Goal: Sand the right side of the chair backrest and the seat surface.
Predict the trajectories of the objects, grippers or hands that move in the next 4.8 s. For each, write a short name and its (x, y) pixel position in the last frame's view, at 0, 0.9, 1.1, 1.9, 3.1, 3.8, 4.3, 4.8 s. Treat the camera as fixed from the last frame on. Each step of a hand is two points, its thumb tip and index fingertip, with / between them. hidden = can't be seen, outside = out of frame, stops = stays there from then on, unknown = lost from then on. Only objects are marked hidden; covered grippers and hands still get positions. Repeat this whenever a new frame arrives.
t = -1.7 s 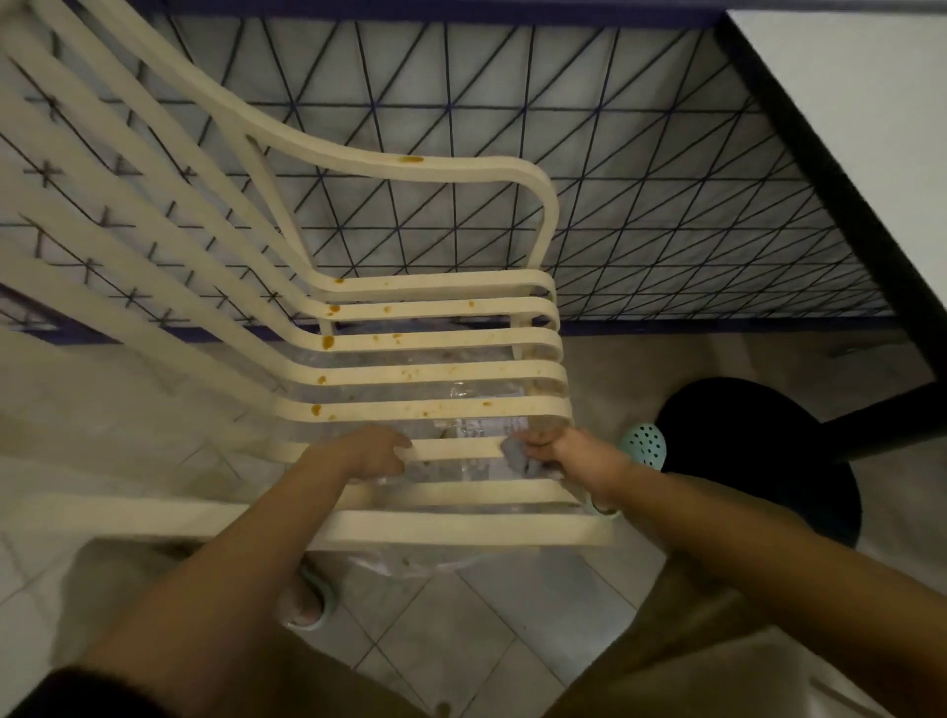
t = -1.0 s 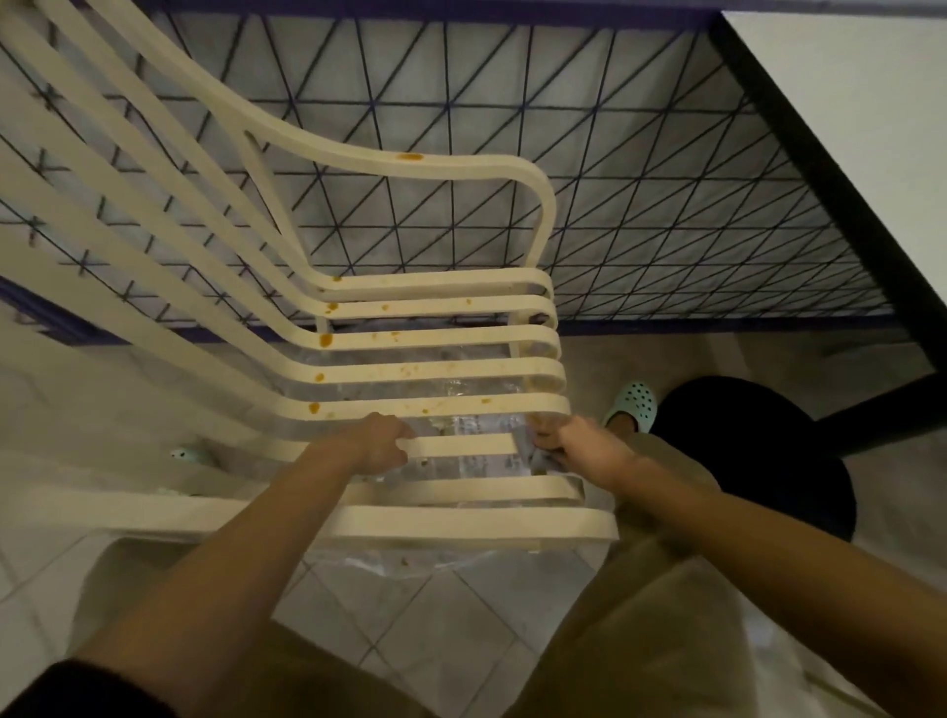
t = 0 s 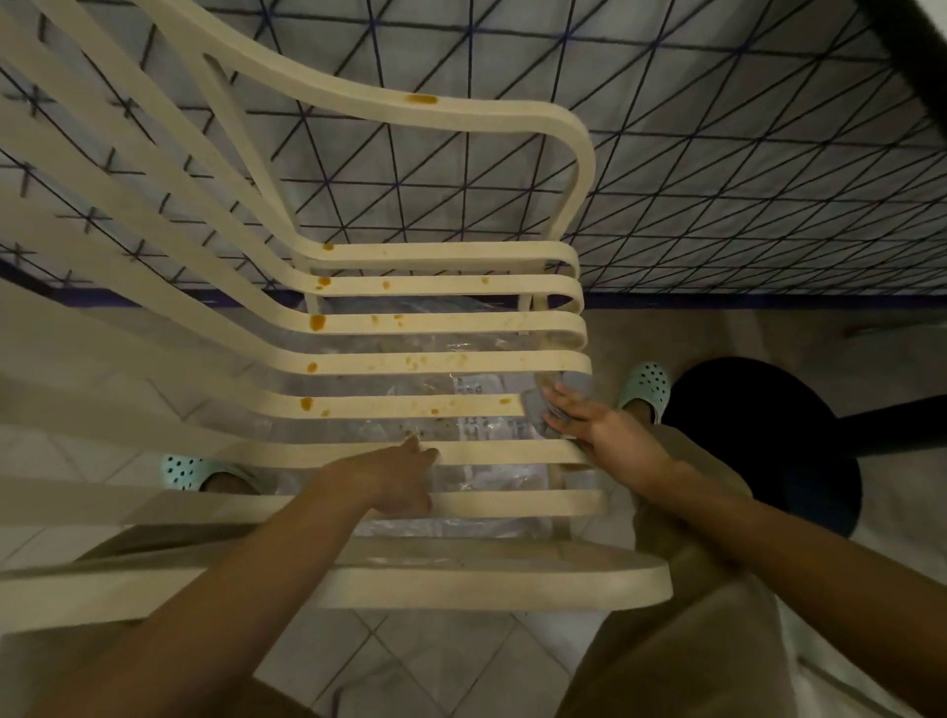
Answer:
gray sandpaper sheet: (542, 409) (511, 409) (544, 406) (429, 410) (508, 409) (349, 405) (456, 401) (548, 407)
left hand: (435, 494)/(437, 438) (433, 492)/(433, 445) (435, 489)/(434, 444) (388, 509)/(389, 437) (392, 494)/(388, 432) (361, 493)/(346, 449) (368, 502)/(348, 434) (371, 503)/(353, 434)
right hand: (569, 437)/(540, 413) (555, 425)/(510, 398) (586, 424)/(544, 393) (472, 430)/(435, 406) (541, 424)/(498, 399) (359, 435)/(326, 406) (474, 426)/(434, 405) (565, 427)/(540, 388)

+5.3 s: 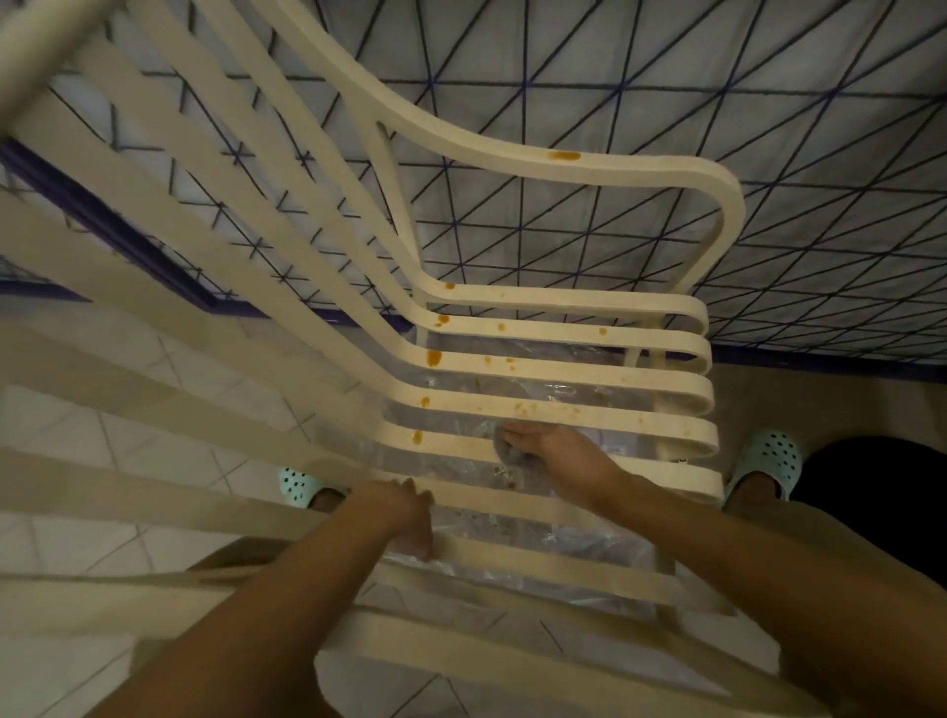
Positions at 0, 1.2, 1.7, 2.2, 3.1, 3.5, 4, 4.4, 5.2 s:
gray sandpaper sheet: (511, 444) (464, 444) (596, 460) (644, 469) (522, 486) (555, 528) (562, 539) (549, 492) (174, 277)
left hand: (429, 555)/(428, 489) (444, 543)/(425, 496) (447, 526)/(448, 461) (448, 505)/(443, 466) (510, 461)/(516, 441) (516, 503)/(501, 503) (551, 486)/(552, 497) (516, 431)/(530, 421) outside
right hand: (505, 463)/(510, 460) (485, 463)/(458, 434) (651, 520)/(600, 471) (671, 489)/(635, 462) (529, 456)/(519, 457) (575, 515)/(582, 502) (597, 532)/(593, 491) (599, 474)/(606, 415) (218, 278)/(183, 213)

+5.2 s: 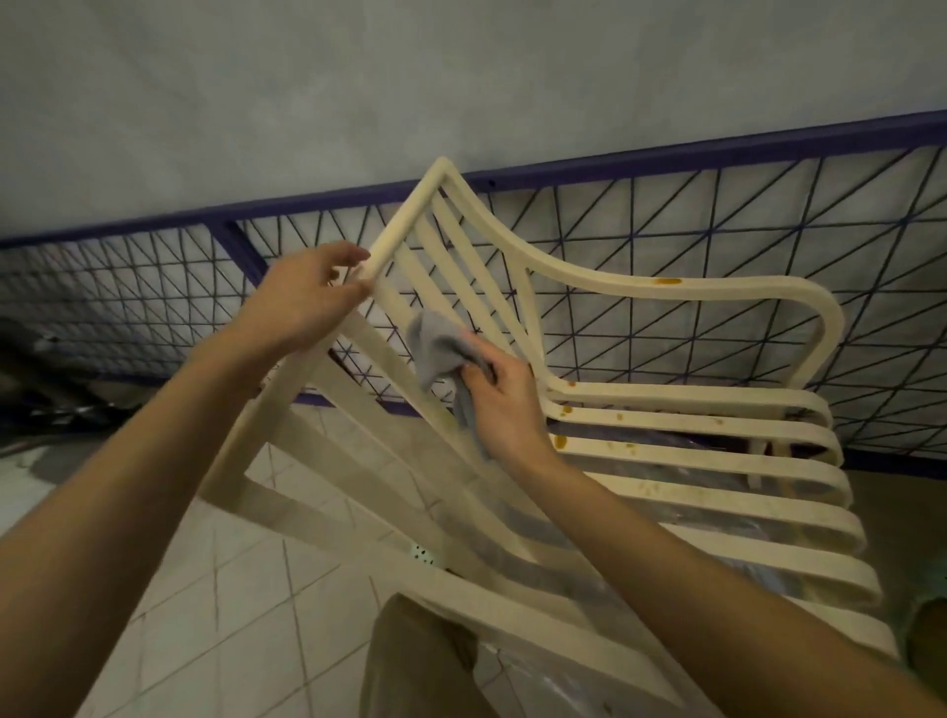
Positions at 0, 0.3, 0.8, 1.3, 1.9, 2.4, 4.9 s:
gray sandpaper sheet: (442, 358) (360, 373) (382, 351) (434, 423) (398, 379) (471, 460) (637, 543)
left hand: (375, 274)/(376, 248) (388, 302)/(380, 250) (392, 314)/(387, 254) (380, 349)/(390, 274) (377, 345)/(387, 305) (379, 370)/(382, 313) (399, 295)/(379, 238)
right hand: (465, 358)/(451, 325) (377, 388)/(375, 326) (339, 369)/(362, 319) (421, 452)/(441, 397) (371, 404)/(401, 352) (451, 490)/(471, 433) (633, 532)/(626, 546)

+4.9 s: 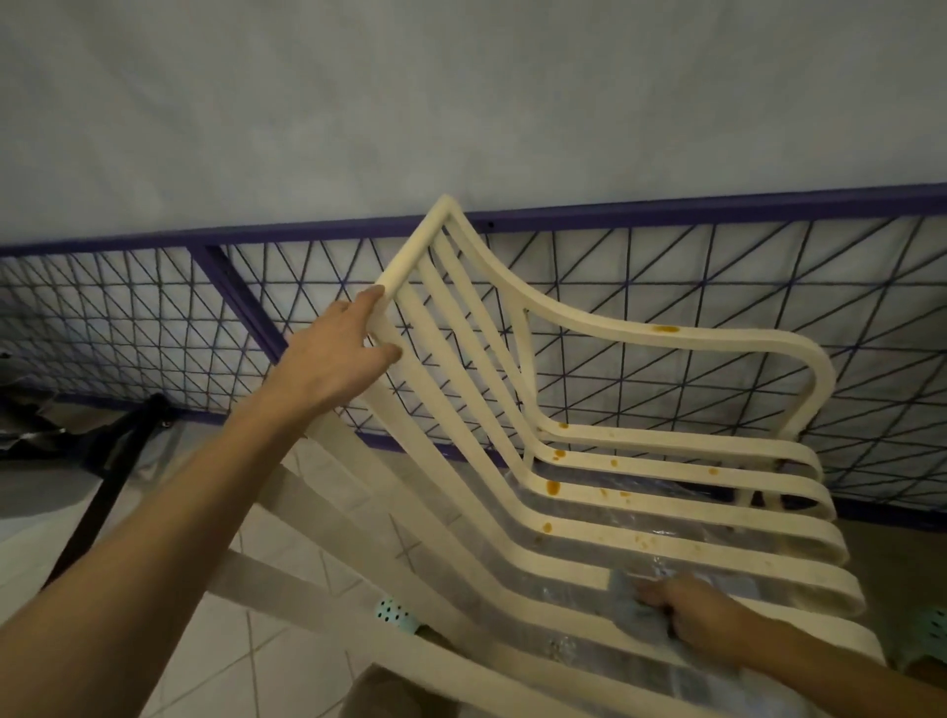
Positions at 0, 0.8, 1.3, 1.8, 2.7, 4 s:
gray sandpaper sheet: (641, 607) (382, 339) (409, 361) (388, 346) (415, 374) (436, 400)
left hand: (400, 340)/(380, 279) (373, 287)/(381, 273) (375, 281)/(377, 259) stops
right hand: (636, 594)/(630, 611) (364, 352)/(396, 307) (407, 348)/(400, 343) (395, 328)/(387, 336) (426, 347)/(410, 358) (445, 372)/(429, 382)

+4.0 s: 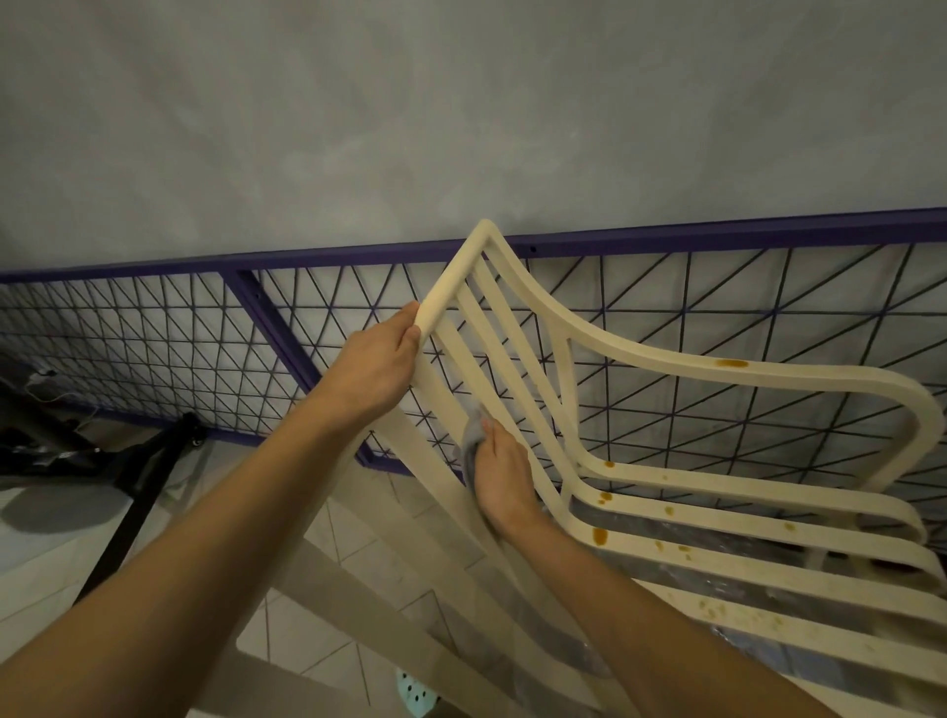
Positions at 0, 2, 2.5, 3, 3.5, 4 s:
gray sandpaper sheet: (475, 446) (527, 536) (545, 554) (580, 576) (622, 587) (599, 585)
right hand: (485, 415)/(466, 424) (535, 524)/(529, 503) (548, 539)/(543, 539) (581, 585)/(572, 546) (618, 626)/(597, 564) (588, 591)/(578, 544)

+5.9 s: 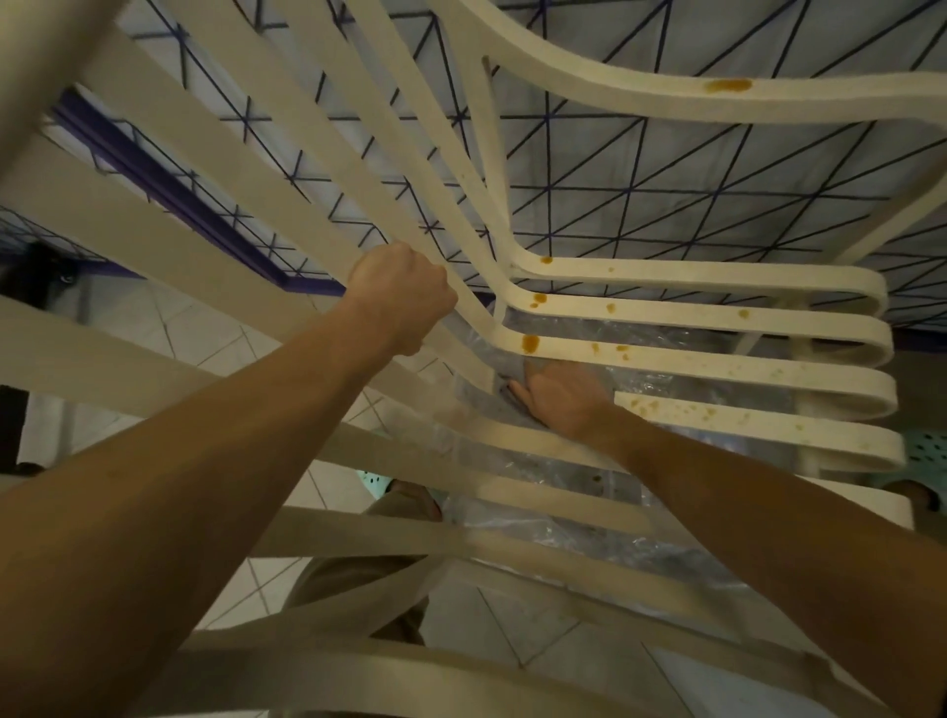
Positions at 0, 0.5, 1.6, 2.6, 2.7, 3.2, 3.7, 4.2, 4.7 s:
gray sandpaper sheet: (530, 388) (577, 394) (646, 411) (612, 401) (618, 403) (707, 420) (802, 435) (739, 422) (629, 403)
left hand: (419, 330)/(421, 296) (424, 336)/(427, 297) (586, 388)/(585, 396) (593, 404)/(580, 399) (587, 396)/(581, 398) (584, 390)/(582, 395) stops
right hand: (508, 376)/(528, 376) (563, 386)/(572, 389) (634, 420)/(632, 387) (604, 410)/(605, 382) (611, 412)/(610, 383) (699, 428)/(697, 403) (797, 436)/(809, 430) (727, 437)/(736, 403) (615, 416)/(626, 378)

